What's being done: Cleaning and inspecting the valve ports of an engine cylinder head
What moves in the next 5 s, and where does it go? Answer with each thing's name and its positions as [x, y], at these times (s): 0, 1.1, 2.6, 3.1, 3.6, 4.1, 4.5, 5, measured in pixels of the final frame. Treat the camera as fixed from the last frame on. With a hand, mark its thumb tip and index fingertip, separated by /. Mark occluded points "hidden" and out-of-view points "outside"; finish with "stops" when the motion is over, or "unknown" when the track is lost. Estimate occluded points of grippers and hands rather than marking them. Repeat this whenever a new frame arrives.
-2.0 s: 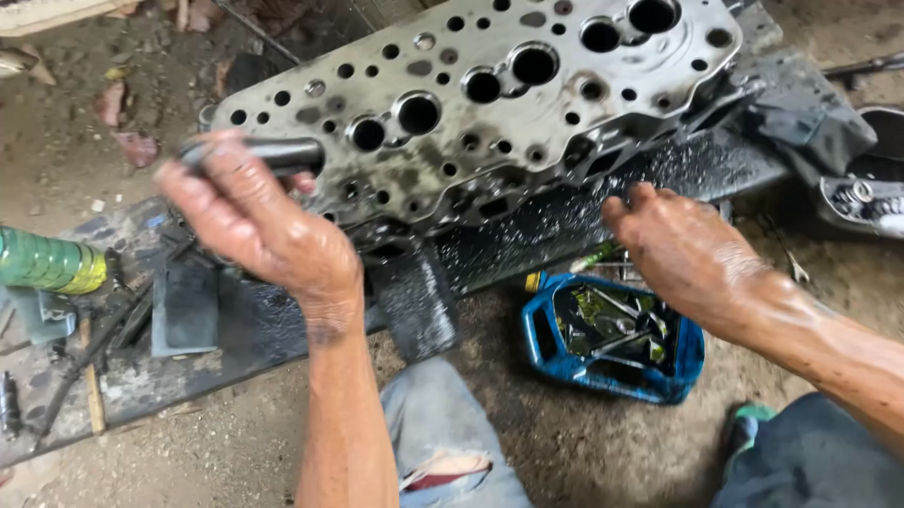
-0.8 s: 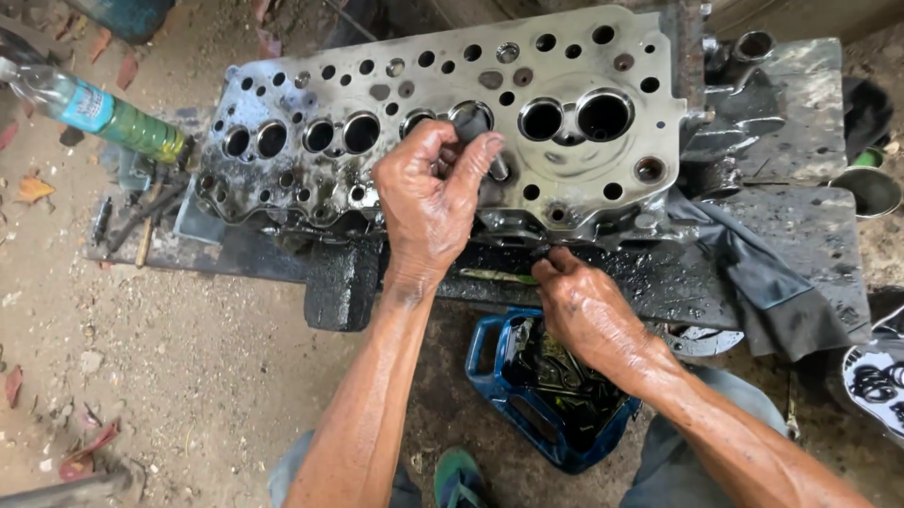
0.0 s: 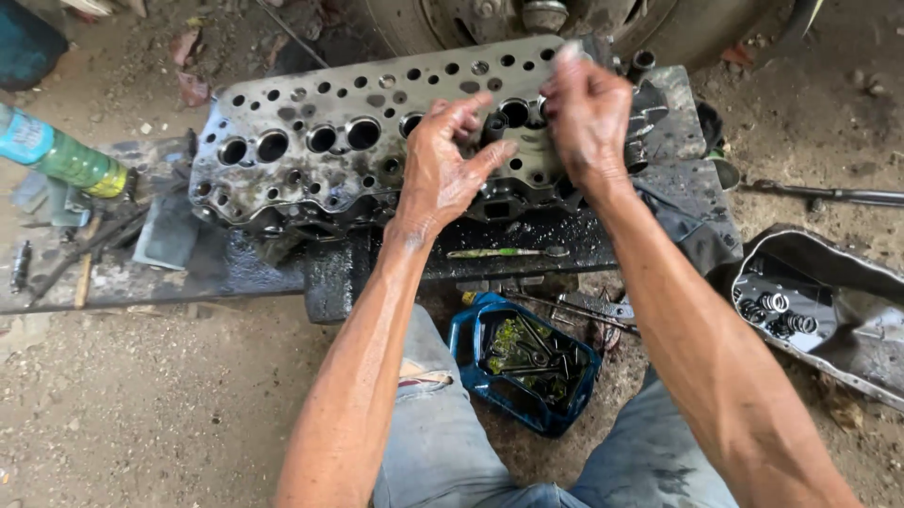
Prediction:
left hand: [511, 151]/[492, 101] [463, 112]/[493, 160] [507, 114]/[511, 174] [515, 118]/[516, 171] [533, 105]/[534, 166] [536, 112]/[533, 165] [532, 131]/[533, 152] [519, 122]/[533, 133]
right hand: [567, 53]/[549, 100] [543, 79]/[552, 124] [561, 88]/[550, 126] [562, 88]/[551, 131] [565, 85]/[552, 128] [563, 84]/[556, 131] [563, 82]/[549, 124] [563, 79]/[548, 122]

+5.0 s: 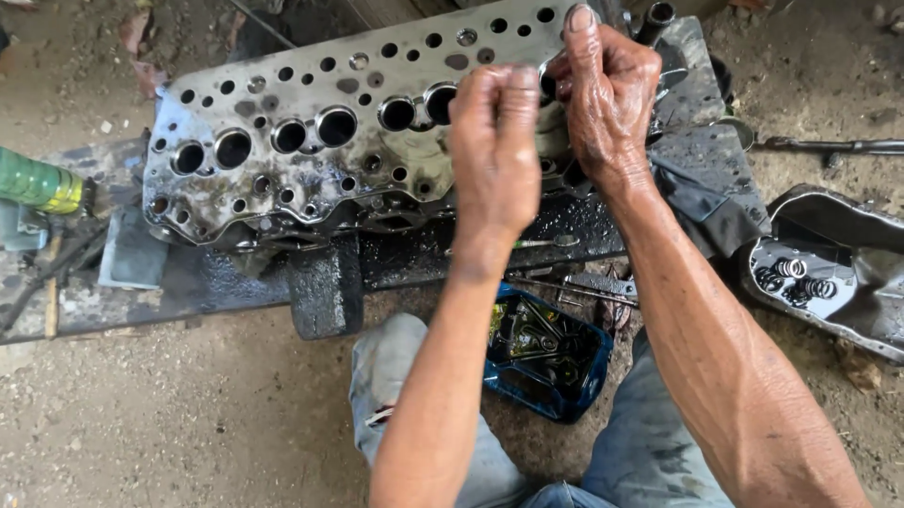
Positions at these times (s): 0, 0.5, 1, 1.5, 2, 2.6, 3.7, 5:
dark cylindrical metal tool: hidden hidden hidden hidden [489, 130] [474, 131] [463, 132] hidden
left hand: [524, 80]/[539, 91] [529, 75]/[534, 99] [516, 79]/[528, 107] [504, 66]/[516, 75] [498, 62]/[544, 77] [377, 93]/[364, 71] [364, 97]/[349, 80] [410, 91]/[385, 57]
right hand: [576, 20]/[555, 76] [577, 20]/[557, 75] [588, 20]/[555, 75] [582, 22]/[552, 79] [582, 25]/[551, 84] [412, 67]/[444, 119] [422, 35]/[429, 62] outside/[556, 26]

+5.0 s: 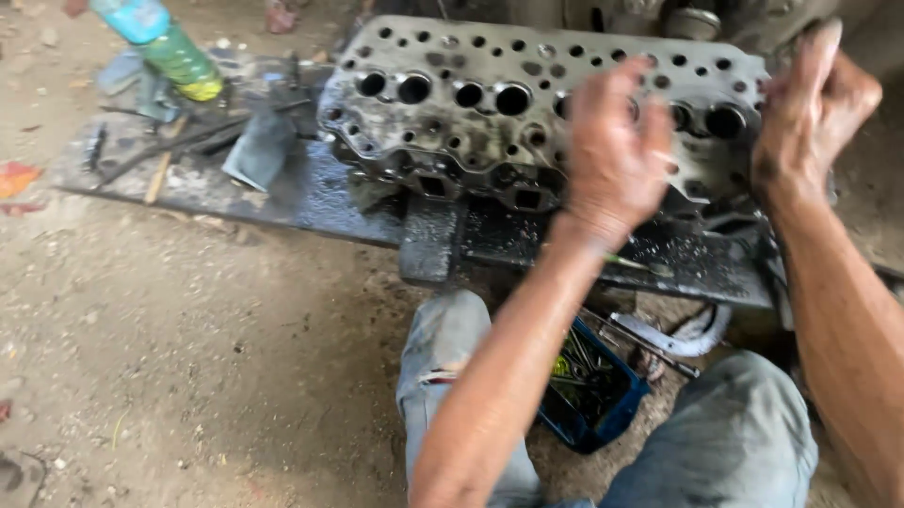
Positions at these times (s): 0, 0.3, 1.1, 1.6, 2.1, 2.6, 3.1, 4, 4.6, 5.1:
left hand: [657, 99]/[644, 64] [753, 110]/[708, 160] [746, 136]/[730, 129] [732, 128]/[729, 149] [735, 120]/[717, 166] [759, 122]/[705, 167] [726, 114]/[684, 153] [754, 117]/[703, 169] [721, 123]/[693, 163] [740, 105]/[683, 166]
right hand: [826, 31]/[773, 94] [787, 42]/[788, 129] [794, 47]/[760, 119] [800, 46]/[758, 124] [806, 52]/[766, 119] [827, 58]/[770, 125] [824, 59]/[776, 131] [848, 66]/[769, 129] [832, 73]/[766, 126] [822, 75]/[761, 120]

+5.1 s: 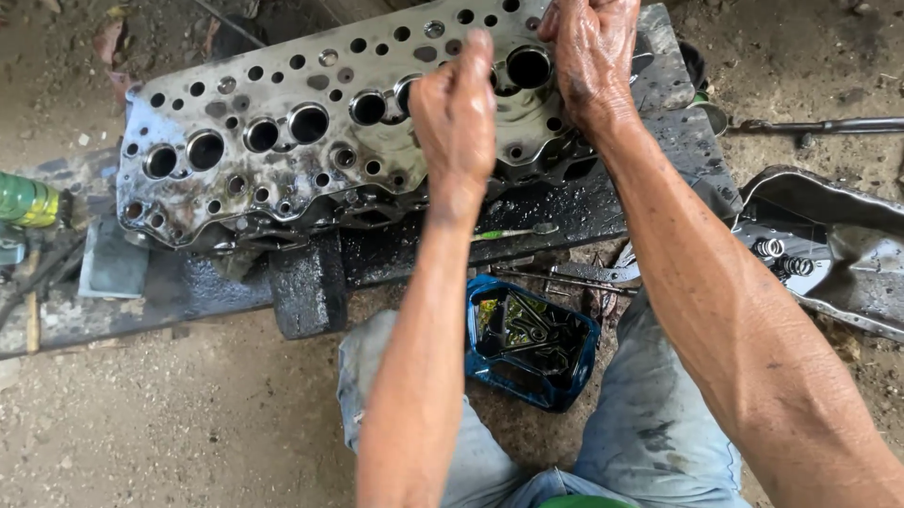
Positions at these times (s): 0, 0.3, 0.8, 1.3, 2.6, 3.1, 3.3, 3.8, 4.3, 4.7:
dark cylindrical metal tool: hidden hidden [451, 112] [452, 113] hidden hidden [421, 121] [427, 106] [442, 103] [426, 119]
left hand: [474, 46]/[475, 121] [482, 45]/[496, 50] [462, 34]/[498, 68] [448, 31]/[489, 68] [339, 74]/[357, 104] [325, 80]/[341, 113] [328, 82]/[342, 113] [341, 91]/[349, 113] stops
right hand: outside/[549, 32] outside/[544, 39] outside/[550, 19] outside/[548, 29] [412, 12]/[422, 66] [399, 31]/[405, 74] [358, 85]/[372, 90] [374, 32]/[404, 51] [429, 110]/[477, 92] [439, 120]/[428, 127]

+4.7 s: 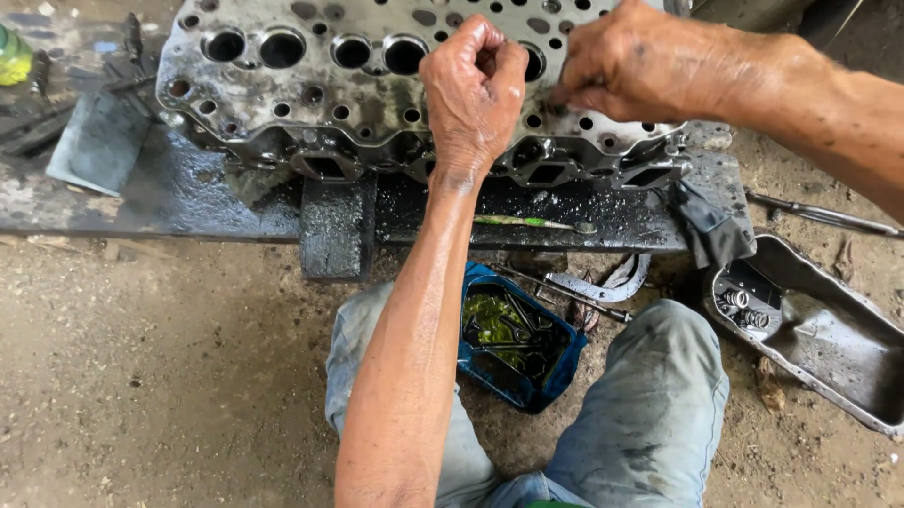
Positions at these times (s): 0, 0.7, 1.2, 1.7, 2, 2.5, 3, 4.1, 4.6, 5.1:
left hand: [511, 44]/[509, 69] [511, 47]/[509, 69] [513, 50]/[512, 69] [676, 82]/[632, 51] [669, 44]/[626, 108] [666, 20]/[645, 58] [675, 5]/[665, 40] [671, 15]/outside [660, 23]/[633, 73] [669, 46]/[613, 101]
right hand: [576, 101]/[559, 105] [573, 107]/[561, 105] [577, 96]/[586, 105] [650, 0]/[654, 53] outside/[657, 46] [670, 13]/[655, 44] [676, 12]/[655, 52] [681, 4]/[664, 37] [675, 10]/[659, 44] outside/[665, 52]

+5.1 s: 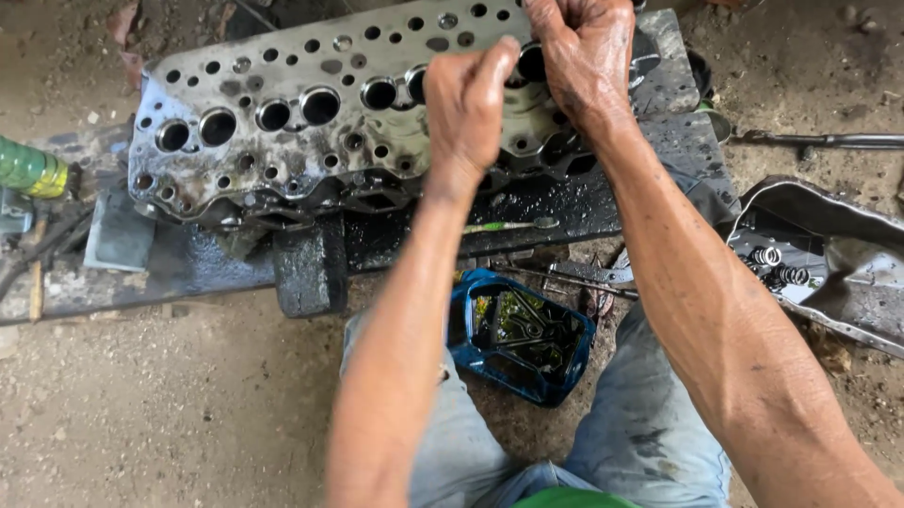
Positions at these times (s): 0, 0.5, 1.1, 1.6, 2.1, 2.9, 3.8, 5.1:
dark cylindrical metal tool: hidden hidden hidden hidden [407, 40] [382, 92] hidden hidden
green toothbrush: [499, 226] [499, 226] [499, 226] [499, 226] [499, 226] [499, 226] [531, 322] [605, 209]
left hand: [511, 49]/[489, 107] [495, 56]/[484, 115] [507, 52]/[491, 103] [498, 59]/[501, 33] outside [397, 71]/[365, 44] [395, 173]/[374, 153] [392, 126]/[369, 114]
right hand: outside/[545, 41] outside/[554, 46] outside/[535, 37] outside/[545, 40] [502, 19]/[512, 44] [505, 219]/[505, 217] [527, 297]/[516, 298] [605, 220]/[608, 213]

